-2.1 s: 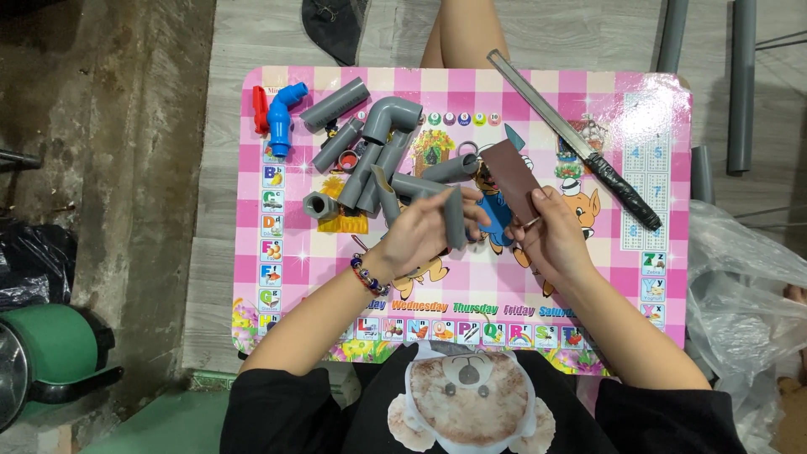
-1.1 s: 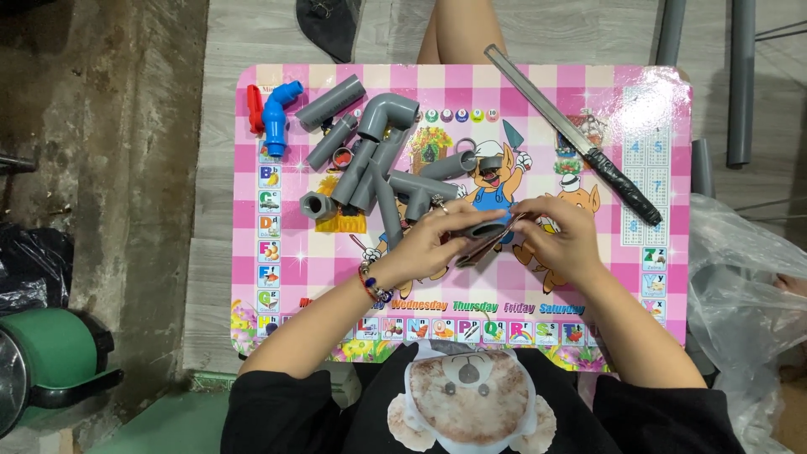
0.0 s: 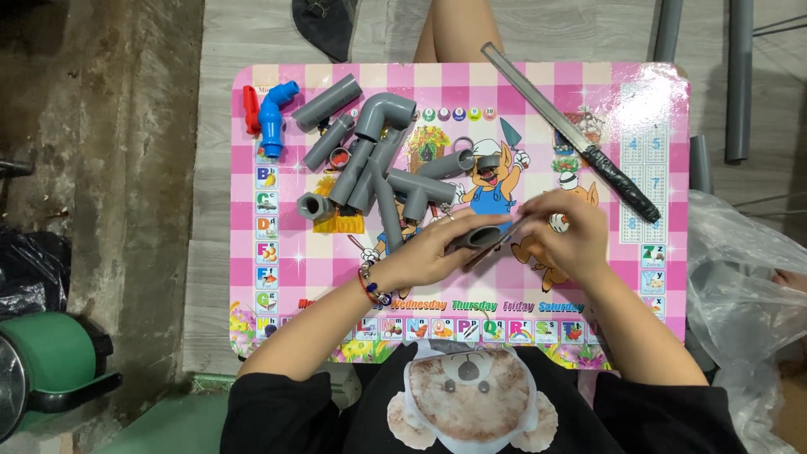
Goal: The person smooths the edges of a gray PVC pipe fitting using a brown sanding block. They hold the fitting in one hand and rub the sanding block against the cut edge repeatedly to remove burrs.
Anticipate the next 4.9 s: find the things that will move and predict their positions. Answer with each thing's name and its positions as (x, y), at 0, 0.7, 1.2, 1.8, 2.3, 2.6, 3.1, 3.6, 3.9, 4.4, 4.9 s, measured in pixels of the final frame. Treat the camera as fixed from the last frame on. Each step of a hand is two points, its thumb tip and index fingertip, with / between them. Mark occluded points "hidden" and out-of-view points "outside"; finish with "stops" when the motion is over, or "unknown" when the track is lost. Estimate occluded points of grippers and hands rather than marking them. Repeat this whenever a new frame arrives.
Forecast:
brown folded sandpaper block: (498, 241) (504, 236) (489, 246) (490, 249) (488, 244) (487, 245) (498, 240) (482, 248) (478, 255) (506, 237) (492, 251)
right hand: (516, 225)/(529, 208) (528, 214)/(543, 196) (502, 236)/(522, 217) (515, 221)/(534, 210) (513, 223)/(530, 213) (506, 229)/(525, 217) (521, 217)/(542, 208) (503, 235)/(524, 221) (497, 243)/(515, 227) (529, 209)/(552, 196) (507, 234)/(524, 214)

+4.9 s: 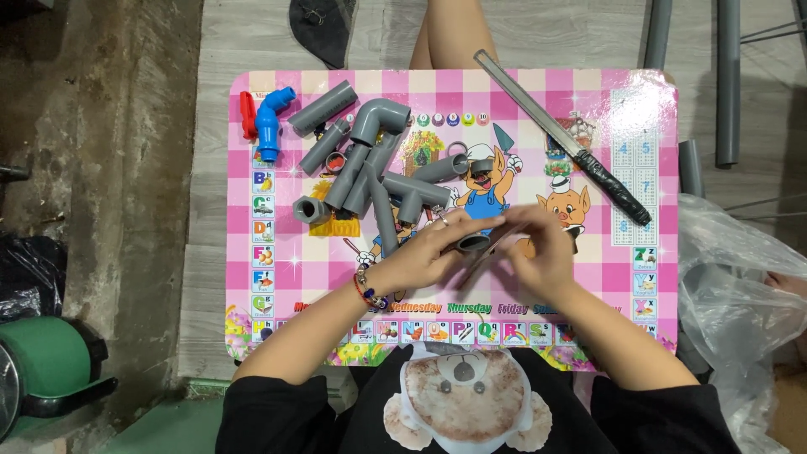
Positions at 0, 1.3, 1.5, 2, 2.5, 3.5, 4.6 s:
gray angle-cut PVC pipe piece: (470, 243) (131, 176) (259, 197) (265, 191) (270, 180) (444, 222) (464, 236)
brown folded sandpaper block: (484, 253) (725, 181) (747, 179) (759, 186) (760, 187) (524, 186) (486, 237)
left hand: (459, 247)/(496, 221) (152, 138)/(81, 105) (264, 193)/(247, 166) (303, 185)/(272, 164) (278, 172)/(252, 150) (450, 246)/(450, 205) (454, 240)/(475, 227)
right hand: (499, 236)/(515, 217) (728, 212)/(725, 205) (768, 218)/(756, 205) (783, 223)/(750, 206) (787, 224)/(756, 196) (533, 205)/(538, 181) (501, 220)/(504, 208)

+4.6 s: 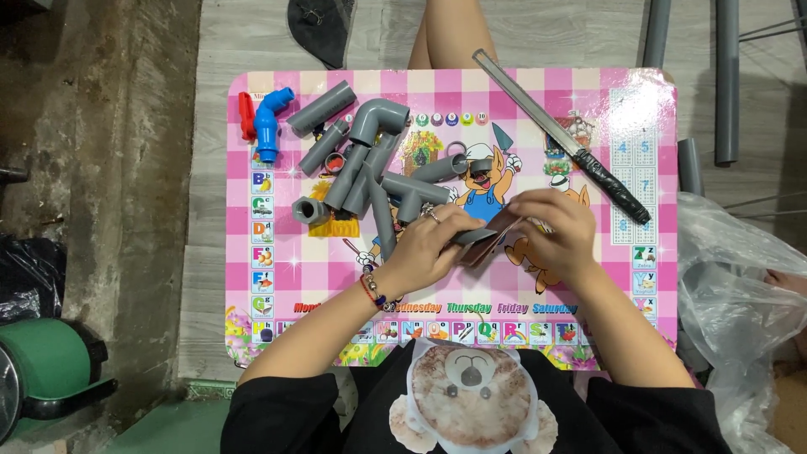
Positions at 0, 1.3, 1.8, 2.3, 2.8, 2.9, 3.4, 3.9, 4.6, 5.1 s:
gray angle-cut PVC pipe piece: (470, 236) (468, 252) (474, 240) (473, 238) (474, 235) (475, 235) (483, 247) (462, 235) (489, 275) (478, 257)
left hand: (459, 240)/(481, 227) (473, 261)/(486, 228) (470, 249)/(480, 230) (468, 247)/(480, 225) (464, 246)/(477, 222) (464, 246)/(479, 222) (472, 256)/(488, 231) (465, 253)/(468, 220) (496, 293)/(496, 259) (478, 277)/(480, 245)
right hand: (508, 219)/(511, 207) (504, 229)/(518, 208) (511, 227)/(524, 205) (508, 229)/(523, 196) (499, 241)/(515, 196) (498, 243)/(514, 196) (473, 280)/(509, 196) (476, 278)/(540, 185) (480, 311)/(503, 213) (472, 276)/(509, 195)

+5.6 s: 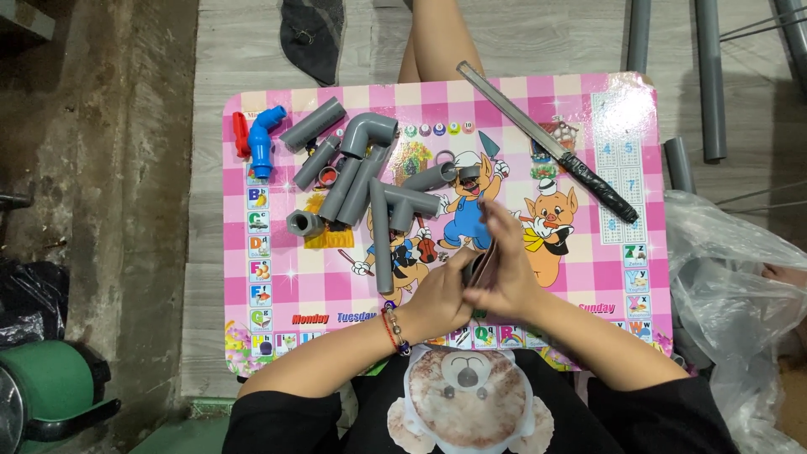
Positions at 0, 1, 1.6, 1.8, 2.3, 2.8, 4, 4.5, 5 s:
gray angle-cut PVC pipe piece: (472, 270) (474, 282) (479, 295) (478, 283) (480, 297) (477, 283) (482, 302) (479, 288) (483, 302)
brown folded sandpaper block: (487, 262) (497, 246) (498, 262) (488, 279) (496, 265) (488, 285) (499, 268) (493, 292) (500, 271)
left hand: (477, 288)/(476, 259) (485, 292)/(478, 275) (489, 304)/(482, 285) (488, 291)/(478, 274) (486, 302)/(485, 287) (483, 290)/(477, 275) (484, 310)/(487, 293) (486, 295)/(482, 279) (485, 309)/(485, 292)
right hand: (457, 296)/(487, 216) (474, 294)/(495, 215) (468, 324)/(493, 244) (466, 344)/(487, 265) (474, 328)/(491, 249) (465, 349)/(483, 274) (477, 329)/(490, 253) (476, 355)/(489, 280) (478, 331)/(494, 255)

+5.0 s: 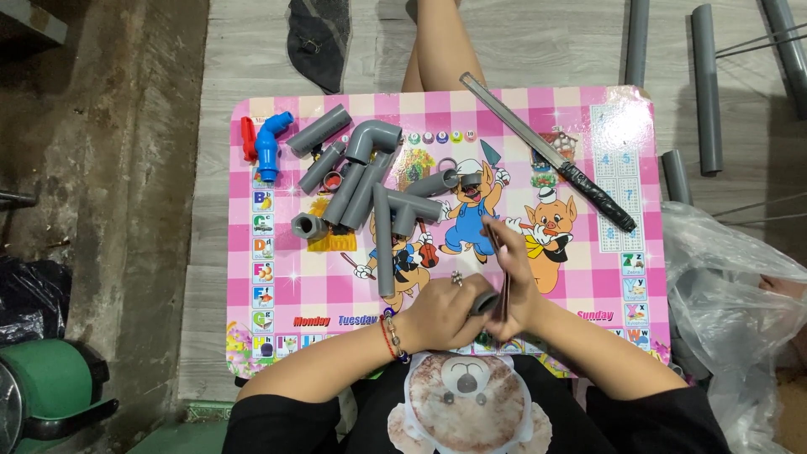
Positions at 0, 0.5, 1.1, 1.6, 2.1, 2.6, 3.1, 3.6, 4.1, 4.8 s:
gray angle-cut PVC pipe piece: (484, 303) (481, 283) (453, 242) (478, 272) (476, 282) (465, 269) (467, 254) (458, 262) stops
brown folded sandpaper block: (502, 272) (489, 277) (503, 221) (493, 254) (510, 252) (500, 254) (506, 220) (485, 246) (491, 234) (491, 233)
left hand: (486, 309)/(487, 293) (484, 295)/(479, 273) (463, 259)/(463, 240) (481, 284)/(474, 264) (483, 294)/(483, 270) (471, 269)/(483, 254) (448, 249)/(466, 249) (450, 248)/(462, 253) (446, 247)/(459, 253) (447, 248)/(454, 261)
right hand: (479, 331)/(496, 256) (474, 338)/(486, 261) (528, 252)/(503, 189) (472, 313)/(492, 225) (484, 282)/(519, 205) (463, 305)/(494, 240) (467, 273)/(497, 203) (454, 291)/(465, 236) (463, 260)/(464, 241) (473, 245)/(454, 243)

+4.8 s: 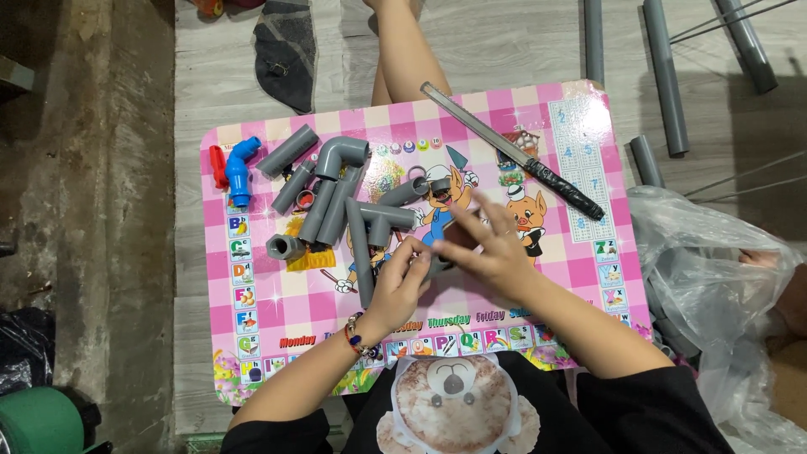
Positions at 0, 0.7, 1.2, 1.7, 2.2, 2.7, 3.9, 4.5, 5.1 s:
gray angle-cut PVC pipe piece: (435, 264) (435, 267) (432, 276) (440, 260) (432, 272) (439, 261) (431, 272) (432, 243) (439, 261)
brown folded sandpaper block: (462, 233) (455, 238) (449, 249) (467, 226) (449, 248) (464, 227) (448, 247) (486, 235) (471, 231)
left hand: (421, 251)/(430, 263) (423, 253)/(435, 269) (425, 255)/(435, 267) (421, 250)/(436, 267) (424, 252)/(436, 268) (424, 250)/(438, 265) (423, 252)/(433, 265) (419, 249)/(430, 237) (422, 254)/(441, 263)
right hand: (447, 246)/(426, 246) (457, 245)/(430, 241) (448, 257)/(419, 257) (463, 234)/(441, 215) (447, 257)/(423, 249) (463, 237)/(439, 223) (442, 257)/(421, 247) (444, 262)/(489, 195) (454, 240)/(445, 230)

